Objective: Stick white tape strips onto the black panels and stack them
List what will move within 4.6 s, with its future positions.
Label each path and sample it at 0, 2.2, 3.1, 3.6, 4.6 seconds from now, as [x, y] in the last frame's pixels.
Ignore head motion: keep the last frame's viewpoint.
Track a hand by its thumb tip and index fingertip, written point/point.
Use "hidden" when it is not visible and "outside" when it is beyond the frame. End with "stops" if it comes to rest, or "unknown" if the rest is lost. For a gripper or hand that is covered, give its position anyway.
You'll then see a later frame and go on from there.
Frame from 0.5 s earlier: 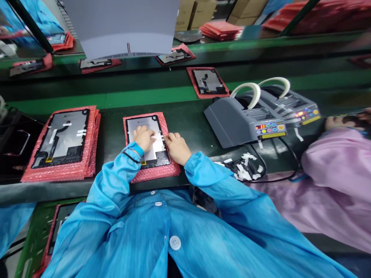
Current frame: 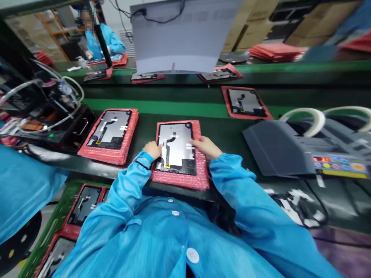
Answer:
black panel with silver back: [176, 148] [109, 125] stops
red bubble wrap sleeve: [180, 154] [110, 131] stops
black panel with silver back: [246, 102] [195, 131] [185, 151] stops
red bubble wrap sleeve: [246, 103] [195, 139] [186, 153] stops
white tape strip: hidden hidden [330, 180] [195, 140] [189, 141]
left hand: [163, 144]/[159, 147] [168, 147]/[166, 141] [178, 141]/[178, 141] [177, 147]/[181, 144] [178, 147]/[181, 141]
right hand: [188, 141]/[189, 142] [199, 137]/[203, 137] [335, 179]/[334, 186] [195, 140]/[196, 144] [191, 139]/[196, 141]

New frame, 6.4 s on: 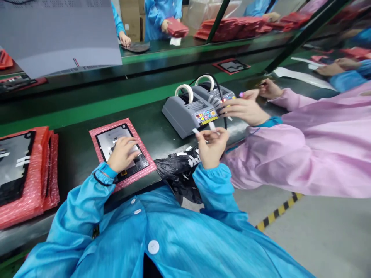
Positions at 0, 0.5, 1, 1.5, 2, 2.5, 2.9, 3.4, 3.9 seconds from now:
white tape strip: [212, 127] [146, 130] [139, 128] [139, 133] [140, 130] [133, 142] [133, 141] [134, 143] [133, 144]
white tape strip: [196, 132] [139, 143] [135, 141] [136, 145] [135, 146] stops
left hand: [140, 150]/[141, 142] [135, 143]/[133, 148] [131, 142]/[130, 146] [132, 145]/[132, 149] [131, 146]/[129, 147] [130, 141]/[129, 144] [129, 141]/[129, 145] [130, 143]/[129, 146] [130, 147]/[129, 145]
right hand: [195, 133]/[212, 131] [140, 144]/[150, 134] [135, 141]/[142, 131] [138, 143]/[141, 134] [139, 143]/[142, 133] [135, 140]/[136, 142] [134, 140]/[135, 142] [136, 141]/[136, 142] [141, 146]/[135, 144]

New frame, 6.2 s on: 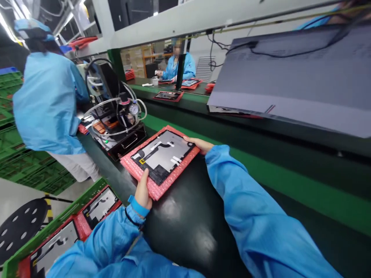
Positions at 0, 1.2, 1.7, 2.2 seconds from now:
black panel with silver back: [163, 155] [209, 123] stops
red bubble wrap sleeve: [162, 161] [208, 126] stops
stack of panels in red sleeves: [162, 164] [207, 132] stops
left hand: [148, 167]/[148, 162] [181, 148]/[177, 145] outside [120, 254]/[118, 257]
right hand: [181, 136]/[182, 142] [264, 151]/[257, 153] [243, 196]/[240, 194] [220, 207]/[220, 201]

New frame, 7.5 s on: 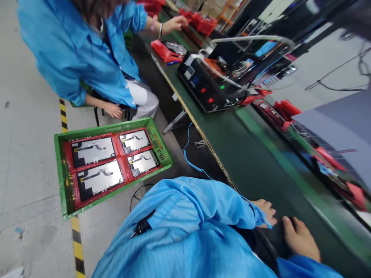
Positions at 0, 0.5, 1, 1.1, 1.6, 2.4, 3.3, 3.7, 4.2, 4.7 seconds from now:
black panel with silver back: hidden hidden hidden hidden outside outside outside outside outside [327, 219]
red bubble wrap sleeve: hidden hidden hidden hidden outside outside outside outside [339, 220] [315, 217]
white tape strip: hidden hidden hidden hidden hidden outside outside [364, 224] outside outside
left hand: [271, 222]/[267, 220] [277, 219]/[271, 217] [283, 242]/[267, 226] [296, 242]/[276, 228] [304, 208]/[285, 200] [317, 217]/[308, 210] [326, 200]/[317, 198] [353, 190]/[329, 197] [302, 197]/[297, 183] [275, 196]/[271, 192]
right hand: [285, 215]/[292, 219] [294, 217]/[293, 217] [279, 217]/[279, 210] [282, 219]/[280, 212] [355, 261]/[343, 253] outside outside [355, 235]/outside outside [357, 248]/outside

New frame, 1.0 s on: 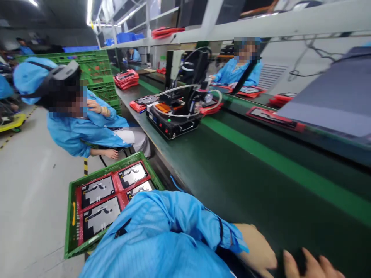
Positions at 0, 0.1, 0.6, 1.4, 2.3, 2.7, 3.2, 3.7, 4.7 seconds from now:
black panel with silver back: hidden hidden hidden hidden outside outside outside [334, 243] [284, 233]
red bubble wrap sleeve: hidden hidden outside outside outside outside [356, 244] [301, 239] [285, 236]
white tape strip: hidden hidden hidden hidden outside outside outside outside [333, 245]
left hand: outside/[255, 259] outside/[264, 261] [301, 230]/[280, 221] [319, 241]/[302, 231] [340, 216]/[326, 214] [351, 195]/[342, 210] [298, 215]/[294, 196] [249, 215]/[249, 211] [275, 221]/[286, 222]
right hand: [278, 247]/[290, 240] [280, 250]/[289, 243] outside unknown

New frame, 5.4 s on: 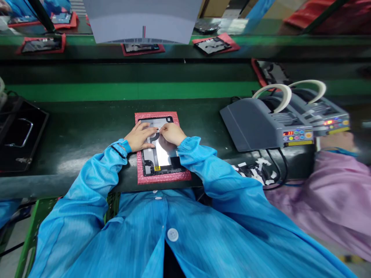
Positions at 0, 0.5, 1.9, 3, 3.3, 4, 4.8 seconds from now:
white tape strip: hidden hidden [325, 151] [197, 124] [187, 129] [183, 128] [177, 139]
white tape strip: hidden hidden [290, 148] [184, 140] [177, 143] [175, 144] [178, 145]
left hand: [155, 147]/[158, 133] [162, 150]/[161, 132] [180, 137]/[175, 137] [179, 138]/[177, 141] [174, 142]/[171, 145] [172, 144]/[169, 142] [171, 136]/[170, 140]
right hand: [161, 131]/[159, 134] [182, 139]/[181, 140] [301, 148]/[315, 157] [187, 139]/[198, 129] [181, 142]/[189, 133] [180, 144]/[185, 132] [181, 138]/[182, 140]

